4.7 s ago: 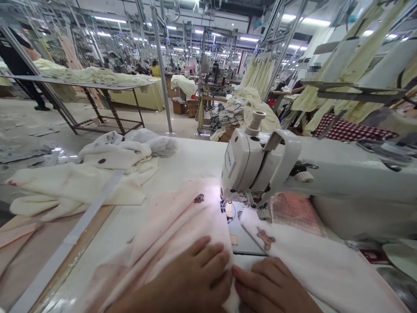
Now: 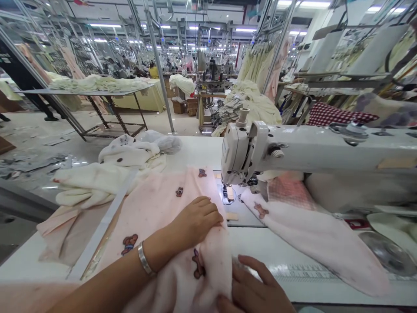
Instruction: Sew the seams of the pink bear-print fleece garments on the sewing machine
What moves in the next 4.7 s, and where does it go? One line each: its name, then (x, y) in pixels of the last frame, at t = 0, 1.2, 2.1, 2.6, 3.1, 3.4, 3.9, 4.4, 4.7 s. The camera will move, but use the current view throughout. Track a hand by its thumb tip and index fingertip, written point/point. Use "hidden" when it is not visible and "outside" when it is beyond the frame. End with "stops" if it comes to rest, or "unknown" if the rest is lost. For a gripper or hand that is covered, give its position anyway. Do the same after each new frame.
pink bear-print fleece garment: (173, 230) (175, 210) (181, 207) (183, 202) (181, 209) (152, 203) (148, 217) (151, 212) (150, 214)
left hand: (220, 220)/(221, 223) (225, 213)/(228, 203) (220, 213)/(225, 210) (217, 186)/(217, 184) (215, 226)/(219, 207) (169, 230)/(175, 205) (203, 225)/(205, 211) (204, 224)/(202, 223) (201, 218)/(200, 225)
right hand: (226, 296)/(223, 302) (236, 231)/(227, 239) (238, 233)/(229, 236) (232, 204)/(225, 202) (139, 257)/(124, 241) (176, 196)/(168, 182) (219, 249)/(226, 248) (225, 208)/(222, 213) (224, 215)/(221, 215)

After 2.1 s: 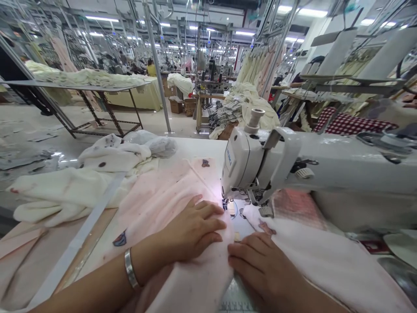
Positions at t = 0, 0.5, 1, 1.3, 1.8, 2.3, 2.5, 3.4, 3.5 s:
pink bear-print fleece garment: (173, 226) (175, 218) (172, 229) (136, 221) (129, 242) (132, 235) (132, 237) (146, 246) (149, 244)
left hand: (219, 234)/(226, 230) (216, 198)/(216, 195) (213, 247)/(218, 224) (156, 256)/(165, 223) (199, 251)/(202, 232) (200, 251)/(198, 249) (196, 243)/(195, 251) (174, 292)/(193, 250) (175, 293)/(193, 251)
right hand: (243, 264)/(231, 267) (234, 222)/(225, 218) (108, 307)/(92, 279) (167, 212)/(158, 193) (219, 288)/(228, 285) (226, 231)/(222, 236) (226, 240)/(221, 239) (244, 263)/(229, 251) (248, 259)/(233, 248)

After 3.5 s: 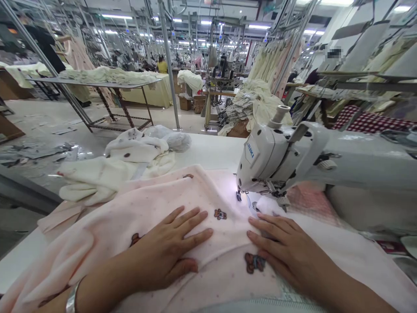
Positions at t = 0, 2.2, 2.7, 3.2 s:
pink bear-print fleece garment: (173, 226) (145, 245) stops
left hand: (197, 267)/(212, 235) (218, 238)/(220, 215) (217, 243)/(218, 220) (198, 272)/(206, 246)

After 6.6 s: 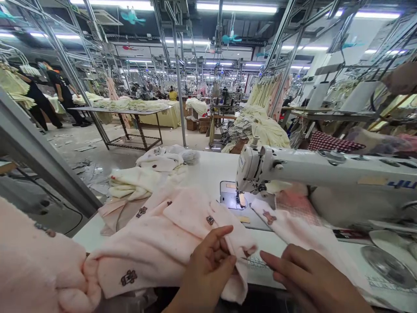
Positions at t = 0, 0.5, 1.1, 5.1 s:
pink bear-print fleece garment: (176, 239) (176, 240) (175, 241) (217, 261)
left hand: (239, 255)/(232, 230) (243, 258)/(232, 233) (241, 256)/(231, 234) (197, 225)/(206, 230)
right hand: (283, 273)/(260, 256) (277, 265)/(258, 254) (277, 269)/(259, 260) unknown

